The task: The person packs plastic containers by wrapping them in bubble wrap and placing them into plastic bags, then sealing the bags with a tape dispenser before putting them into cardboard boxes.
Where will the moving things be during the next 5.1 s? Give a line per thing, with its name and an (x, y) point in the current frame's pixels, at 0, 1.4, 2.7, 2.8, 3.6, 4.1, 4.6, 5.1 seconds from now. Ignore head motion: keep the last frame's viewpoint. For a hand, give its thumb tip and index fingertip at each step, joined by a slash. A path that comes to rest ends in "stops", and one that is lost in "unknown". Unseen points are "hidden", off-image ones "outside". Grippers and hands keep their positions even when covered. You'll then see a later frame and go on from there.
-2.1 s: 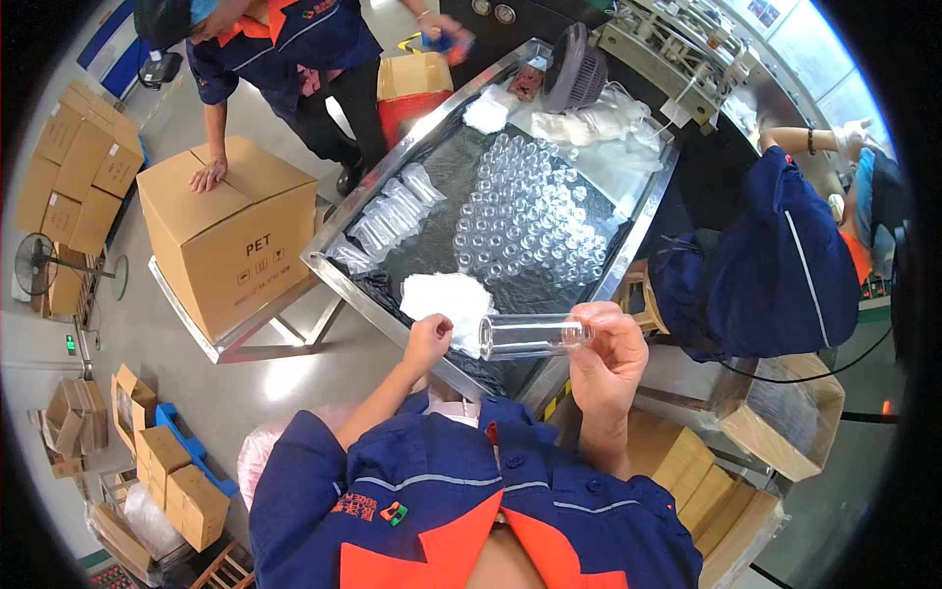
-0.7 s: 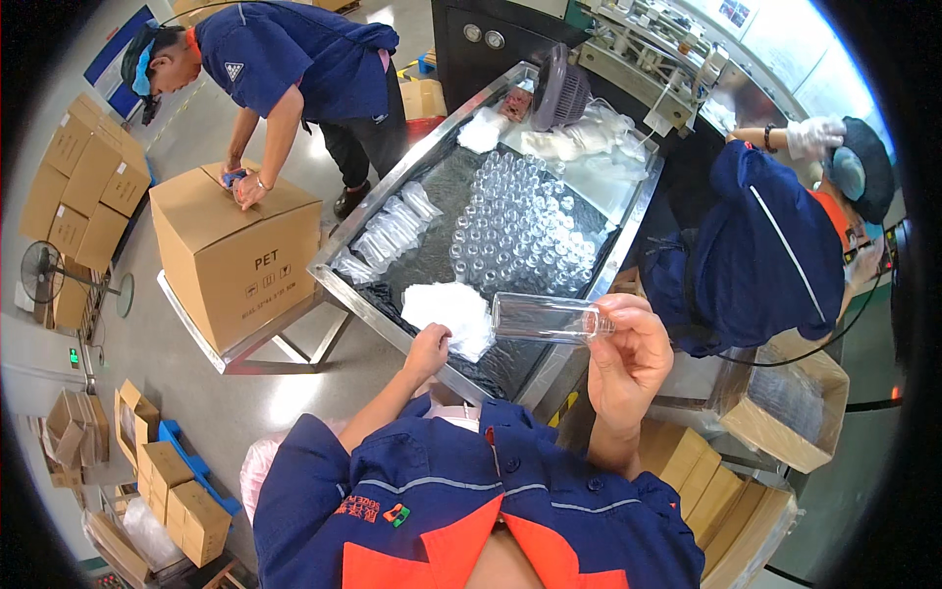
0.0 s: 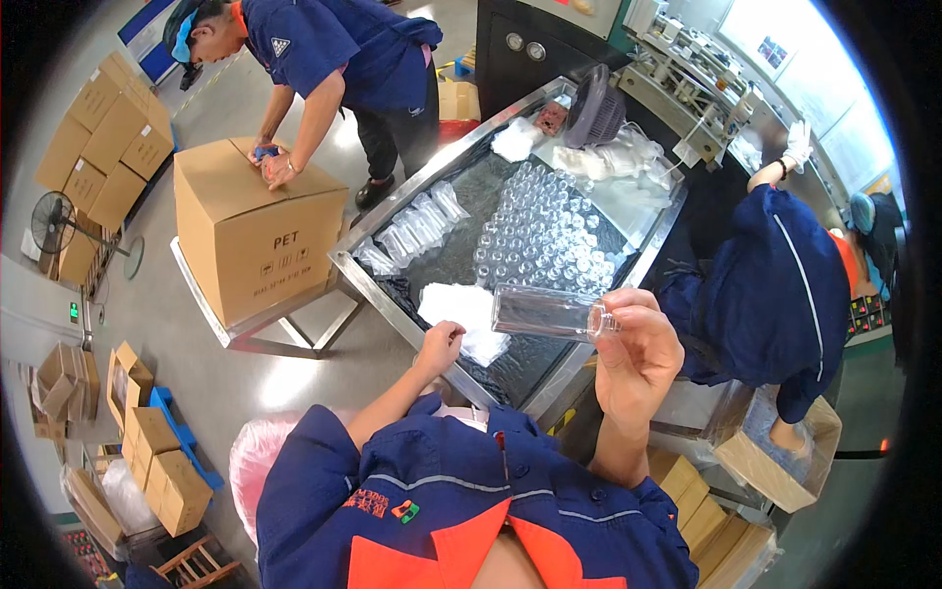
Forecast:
clear plastic bottle: (551, 314) (429, 299) (456, 303) (455, 304) (395, 294) (380, 302) (399, 306) (489, 321)
small clear plastic bag: (459, 333) (411, 329) (439, 338) (438, 339) (352, 351) (363, 327) (384, 308) (487, 322)
left hand: (458, 338)/(461, 333) (396, 327)/(391, 320) (423, 339)/(423, 331) (425, 341)/(423, 333) (347, 365)/(339, 364) (379, 340)/(360, 313) (398, 331)/(384, 304) (486, 348)/(500, 304)
right hand: (594, 342)/(616, 315) (481, 286)/(471, 249) (498, 279)/(497, 253) (500, 278)/(497, 253) (413, 259)/(398, 259) (395, 278)/(398, 272) (436, 312)/(435, 289) (497, 336)/(500, 317)

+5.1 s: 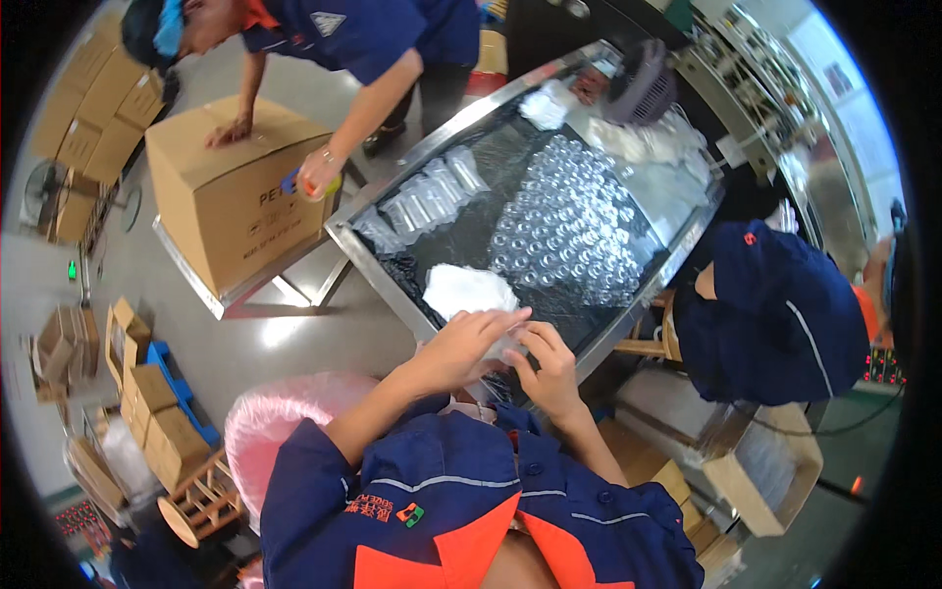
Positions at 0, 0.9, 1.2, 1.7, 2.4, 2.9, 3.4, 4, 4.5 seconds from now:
clear plastic bottle: (508, 339) (441, 234) stops
clear plastic bottle: hidden (605, 320) (563, 322) (530, 337) (568, 369) (584, 378) (559, 340) (506, 340) (507, 323)
small clear plastic bag: (505, 339) (441, 234) stops
left hand: (499, 361)/(522, 316) (466, 268)/(473, 255) (481, 300)/(489, 292) (471, 328)/(476, 317) (474, 329)/(479, 326) (474, 334)/(475, 328) (482, 332)/(480, 324) (507, 338)/(505, 308) (504, 353)/(513, 320)
right hand: (514, 352)/(520, 333) (618, 328)/(624, 319) (592, 338)/(602, 317) (569, 350)/(590, 319) (602, 377)/(622, 331) (607, 380)/(608, 336) (610, 366)/(606, 353) (552, 340)/(540, 331) (526, 337)/(526, 321)

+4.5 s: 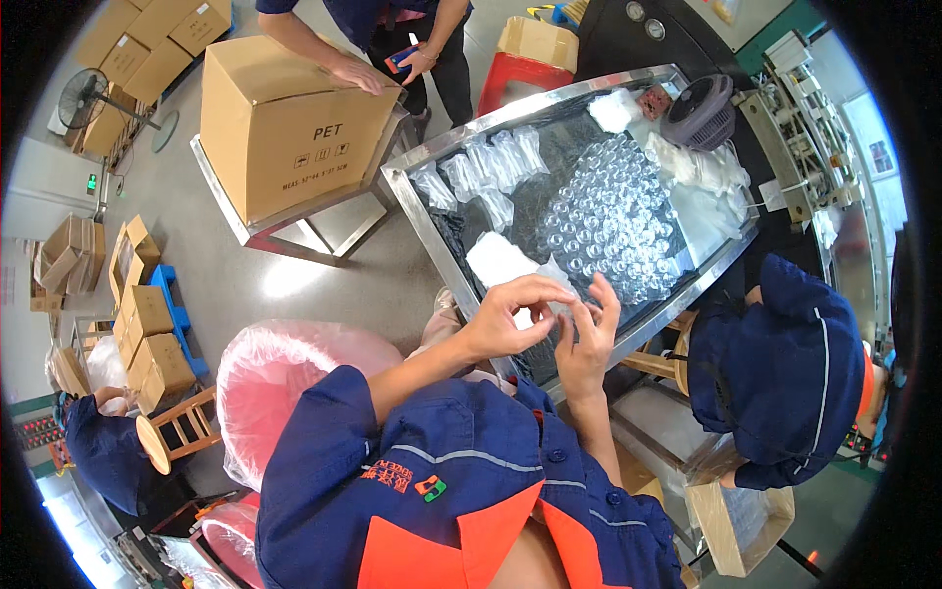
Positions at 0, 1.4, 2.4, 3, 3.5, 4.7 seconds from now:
clear plastic bottle: hidden (610, 305) (625, 337) (584, 339) (588, 315) hidden
small clear plastic bag: hidden hidden (522, 310) (583, 290) (586, 303) hidden
left hand: (551, 324)/(568, 293) (518, 293)/(517, 278) (520, 314)/(519, 310) (574, 313)/(578, 298) (570, 339)/(590, 312) (529, 298)/(528, 279)
right hand: (574, 313)/(579, 297) (630, 325)/(642, 312) (653, 370)/(677, 356) (632, 339)/(626, 325) (594, 331)/(608, 313) (591, 290)/(599, 282)

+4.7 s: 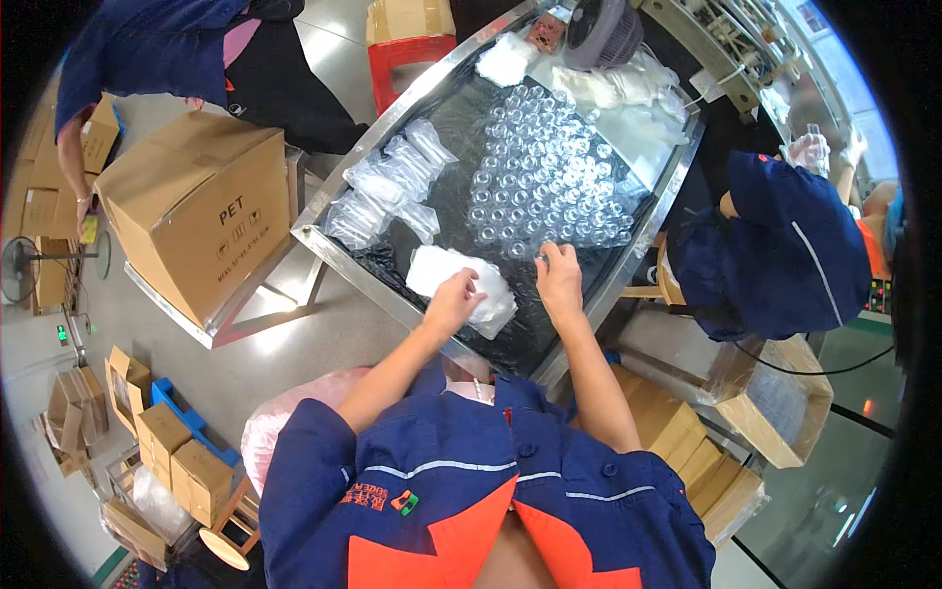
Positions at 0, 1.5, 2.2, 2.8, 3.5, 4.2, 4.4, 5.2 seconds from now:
clear plastic bottle: (546, 253) (542, 322) (530, 323) (375, 193) hidden hidden hidden hidden
clear plastic bottle: hidden hidden hidden hidden (514, 250) (567, 335) (575, 345) (610, 375)
small clear plastic bag: (480, 296) (520, 296) (528, 314) (375, 193) hidden hidden hidden hidden
left hand: (482, 294)/(473, 276) (518, 332)/(521, 285) (519, 352)/(532, 314) (377, 213)/(367, 204) (478, 284)/(467, 269) (468, 294)/(456, 289) stops
right hand: (540, 264)/(545, 253) (594, 328)/(589, 321) (539, 349)/(541, 336) (524, 343)/(531, 322) (507, 265)/(515, 246) (597, 365)/(614, 343) (604, 376)/(625, 355) (631, 383)/(608, 351)

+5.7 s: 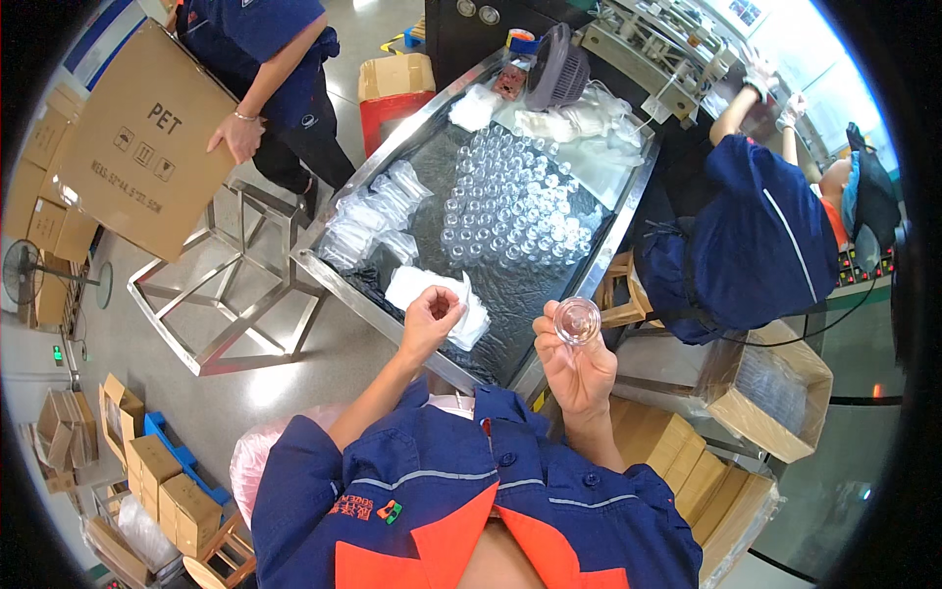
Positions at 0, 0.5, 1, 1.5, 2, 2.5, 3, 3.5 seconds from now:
clear plastic bottle: (577, 322) (503, 302) (499, 289) (483, 297) (369, 197) hidden hidden hidden
clear plastic bottle: hidden hidden hidden hidden hidden (569, 267) (523, 284) (519, 292)
small clear plastic bag: (461, 299) (477, 264) (486, 282) (480, 298) (369, 197) hidden hidden hidden
left hand: (463, 308)/(457, 304) (491, 305)/(487, 273) (474, 306)/(471, 268) (478, 310)/(488, 268) (382, 189)/(371, 183) (454, 306)/(445, 293) (434, 300)/(435, 297) (432, 314)/(430, 310)
right hand: (586, 329)/(563, 303) (549, 303)/(538, 306) (524, 305)/(531, 294) (493, 311)/(493, 292) (527, 306)/(533, 288) (564, 272)/(570, 264) (554, 301)/(559, 279) (558, 312)/(566, 296)

